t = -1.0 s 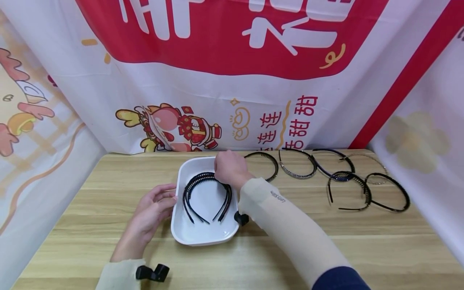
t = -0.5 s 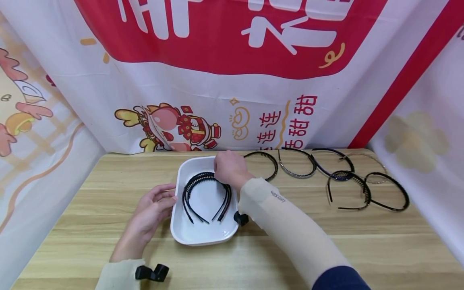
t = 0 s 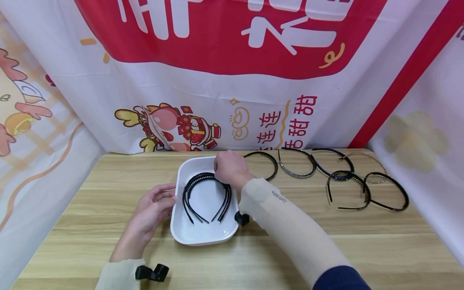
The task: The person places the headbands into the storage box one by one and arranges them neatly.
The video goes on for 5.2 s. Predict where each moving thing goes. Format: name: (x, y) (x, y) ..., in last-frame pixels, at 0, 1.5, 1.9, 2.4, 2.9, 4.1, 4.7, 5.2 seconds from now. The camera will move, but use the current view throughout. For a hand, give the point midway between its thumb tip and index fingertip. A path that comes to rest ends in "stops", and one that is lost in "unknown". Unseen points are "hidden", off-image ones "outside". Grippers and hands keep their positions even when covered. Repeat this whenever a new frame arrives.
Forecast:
right hand: (215, 174) (261, 173) (303, 179) (340, 184) (357, 191) (358, 198) (364, 195) (370, 194)

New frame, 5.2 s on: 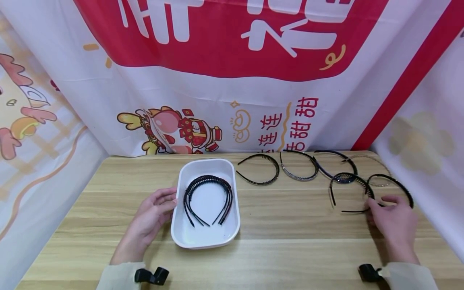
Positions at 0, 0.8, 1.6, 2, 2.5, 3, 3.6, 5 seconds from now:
black toothed headband: (391, 193) (390, 193) (397, 190) (401, 186) (396, 180) (378, 173) (358, 173) (335, 174)
right hand: (373, 197) (390, 204) (395, 203) (399, 202) (399, 197) (385, 187) (368, 184) (346, 182)

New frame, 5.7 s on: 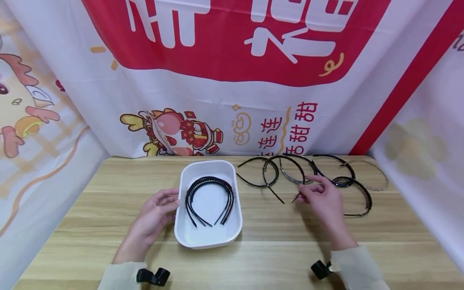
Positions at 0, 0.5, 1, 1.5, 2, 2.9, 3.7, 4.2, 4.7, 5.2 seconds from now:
black toothed headband: (283, 177) (265, 178) (245, 178) (219, 183) (215, 185) (209, 193) (210, 197) stops
right hand: (299, 180) (281, 179) (261, 178) (236, 178) (229, 176) (223, 183) (223, 187) (223, 189) (222, 186) (226, 181)

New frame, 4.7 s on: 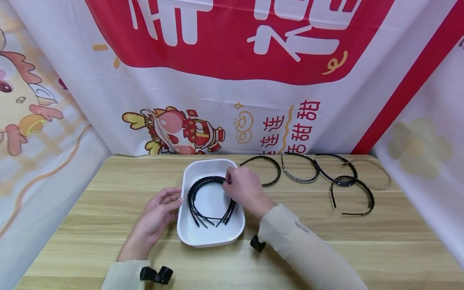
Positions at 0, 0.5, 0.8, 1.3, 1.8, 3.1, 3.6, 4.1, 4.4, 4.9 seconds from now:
right hand: (224, 184) (228, 179) (240, 181) (264, 183) (289, 186) (368, 194) (366, 206) stops

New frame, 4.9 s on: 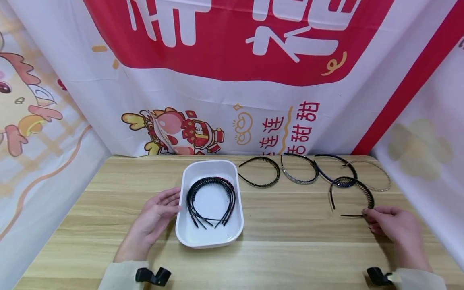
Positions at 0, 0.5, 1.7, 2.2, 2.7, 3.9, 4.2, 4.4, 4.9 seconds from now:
black comb-tooth headband: (352, 197) (351, 197) (350, 196) (350, 195) (348, 192) (323, 190) (305, 187) (285, 186) (244, 185)
right hand: (363, 209) (364, 209) (363, 205) (364, 203) (361, 200) (336, 195) (318, 187) (301, 182) (259, 174)

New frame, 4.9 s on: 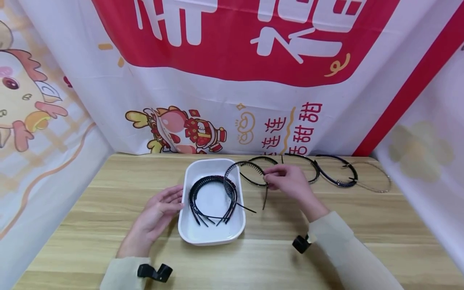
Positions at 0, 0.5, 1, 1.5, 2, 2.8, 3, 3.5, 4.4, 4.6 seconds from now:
black comb-tooth headband: (246, 184) (221, 184) (213, 190) stops
right hand: (261, 174) (235, 171) (222, 174) (221, 174) (221, 175) (221, 176) (220, 176) (224, 170) (269, 172) (277, 174)

